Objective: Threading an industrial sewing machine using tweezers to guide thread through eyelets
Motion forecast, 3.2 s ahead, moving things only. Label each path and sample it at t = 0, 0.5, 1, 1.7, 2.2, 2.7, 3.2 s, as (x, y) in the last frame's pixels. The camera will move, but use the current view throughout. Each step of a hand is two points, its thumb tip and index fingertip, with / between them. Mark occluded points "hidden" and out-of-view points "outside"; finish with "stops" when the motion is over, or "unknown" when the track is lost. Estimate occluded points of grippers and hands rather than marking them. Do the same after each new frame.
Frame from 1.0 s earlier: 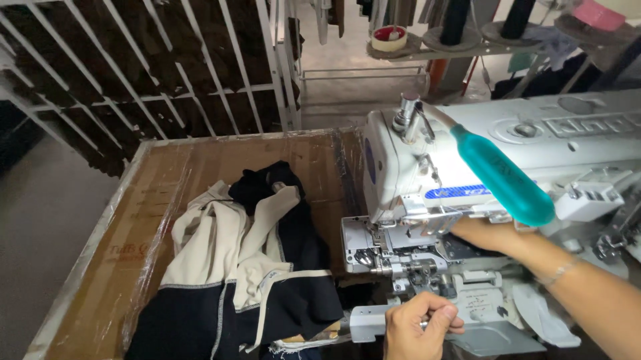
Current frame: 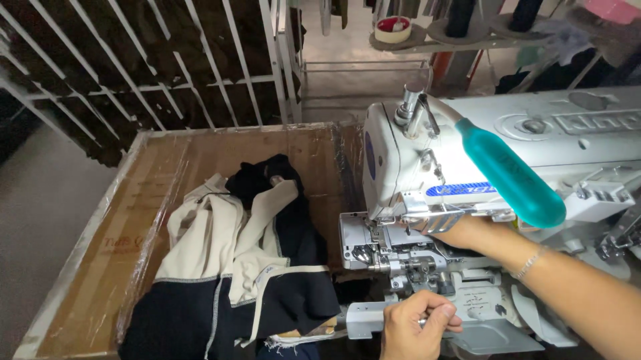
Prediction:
metal tweezers: (422, 322) (417, 335) (422, 332) (423, 327) stops
left hand: (449, 304)/(452, 309) (446, 316)/(450, 324) (450, 313)/(453, 319) stops
right hand: (467, 163)/(451, 158) (493, 238)/(479, 205) (487, 236)/(480, 201) (479, 218)/(494, 181) (467, 200)/(461, 217) (494, 176)/(453, 208) (487, 190)/(454, 189)

